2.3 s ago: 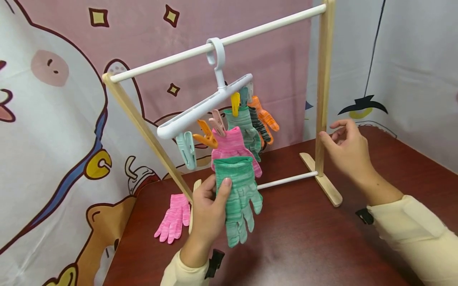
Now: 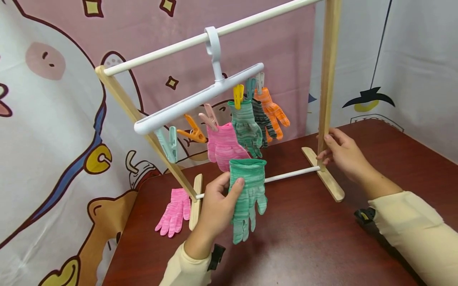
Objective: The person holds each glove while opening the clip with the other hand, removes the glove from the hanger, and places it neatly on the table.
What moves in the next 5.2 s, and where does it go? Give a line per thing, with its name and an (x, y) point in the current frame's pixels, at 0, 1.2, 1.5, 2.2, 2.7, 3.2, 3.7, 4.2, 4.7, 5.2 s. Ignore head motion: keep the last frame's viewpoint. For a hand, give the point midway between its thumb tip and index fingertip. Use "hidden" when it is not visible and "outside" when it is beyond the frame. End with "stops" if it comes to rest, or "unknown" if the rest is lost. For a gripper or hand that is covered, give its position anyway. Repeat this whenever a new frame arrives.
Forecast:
green knit glove: (248, 195) (254, 197) (253, 195) (244, 200) (236, 204) (230, 215) (226, 222) stops
left hand: (251, 182) (258, 179) (258, 178) (247, 185) (237, 187) (229, 202) (223, 209) (222, 211) (220, 211) (225, 207)

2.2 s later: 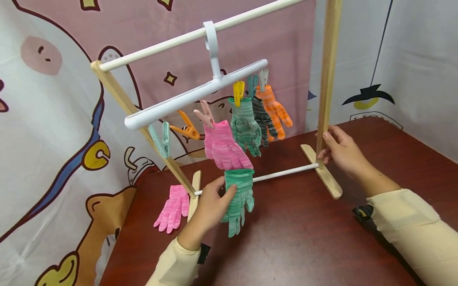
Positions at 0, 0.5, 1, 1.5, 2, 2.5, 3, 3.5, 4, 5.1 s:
green knit glove: (239, 199) (232, 203) (225, 213) (221, 220) (221, 221) (219, 221) (221, 222) (223, 222) (219, 221) (215, 221)
left hand: (243, 184) (234, 185) (225, 199) (219, 207) (218, 208) (217, 209) (221, 204) (235, 215) (231, 213) (228, 208)

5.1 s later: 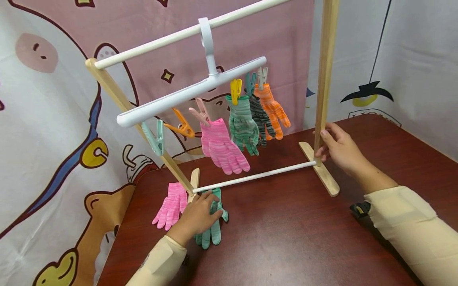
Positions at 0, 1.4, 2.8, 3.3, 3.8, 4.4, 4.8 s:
pink knit glove: (222, 145) (222, 145) (222, 145) (226, 147) (231, 153) stops
white hanger with colored clips: (198, 88) (198, 88) (198, 88) (198, 88) (200, 91) (209, 95) (209, 95)
left hand: (226, 206) (227, 199) (210, 148) (212, 141) (225, 152) (229, 156) (230, 155)

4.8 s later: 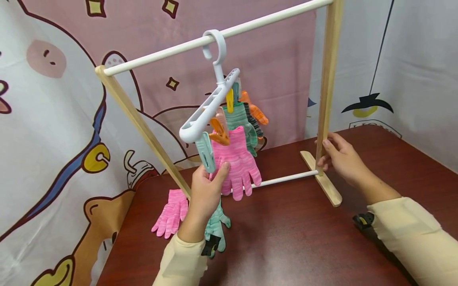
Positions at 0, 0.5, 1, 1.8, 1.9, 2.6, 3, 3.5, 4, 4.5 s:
pink knit glove: (235, 161) (235, 164) (236, 166) (235, 166) (235, 166) (236, 169) (237, 169) (237, 169) (239, 171) (241, 173)
right hand: (326, 139) (341, 128) (324, 132) (274, 128) (268, 126) (232, 113) (223, 112) (219, 113) stops

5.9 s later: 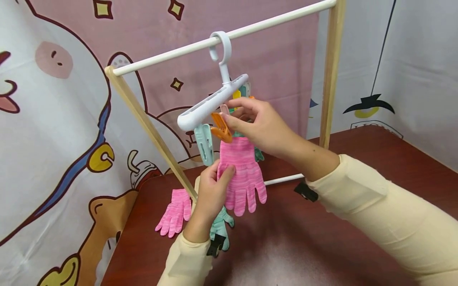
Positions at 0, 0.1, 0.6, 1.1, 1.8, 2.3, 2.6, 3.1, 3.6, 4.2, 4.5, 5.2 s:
pink knit glove: (241, 174) (241, 174) (241, 174) (242, 173) (243, 174) (243, 173) (243, 174) (244, 174) (245, 177) (256, 193) (259, 198) (256, 211)
left hand: (241, 165) (241, 165) (241, 168) (242, 165) (242, 166) (242, 165) (242, 166) (243, 166) (245, 167) (257, 184) (260, 189) (258, 200)
right hand: (227, 113) (227, 113) (237, 117) (272, 124) (324, 125) (339, 128) (333, 131) (329, 135) stops

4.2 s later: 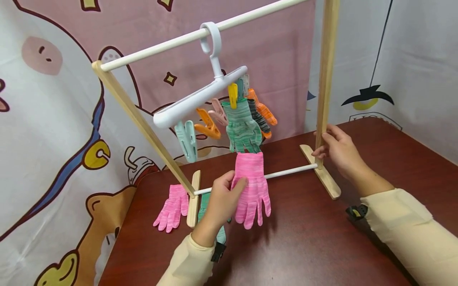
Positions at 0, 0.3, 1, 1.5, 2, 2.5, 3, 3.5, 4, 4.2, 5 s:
pink knit glove: (251, 188) (255, 193) (252, 206) (252, 212) (252, 214) (254, 214) (255, 216) stops
left hand: (252, 180) (256, 184) (254, 195) (251, 201) (250, 203) (248, 196) (248, 196) (250, 206) (248, 199) (248, 192) (245, 147)

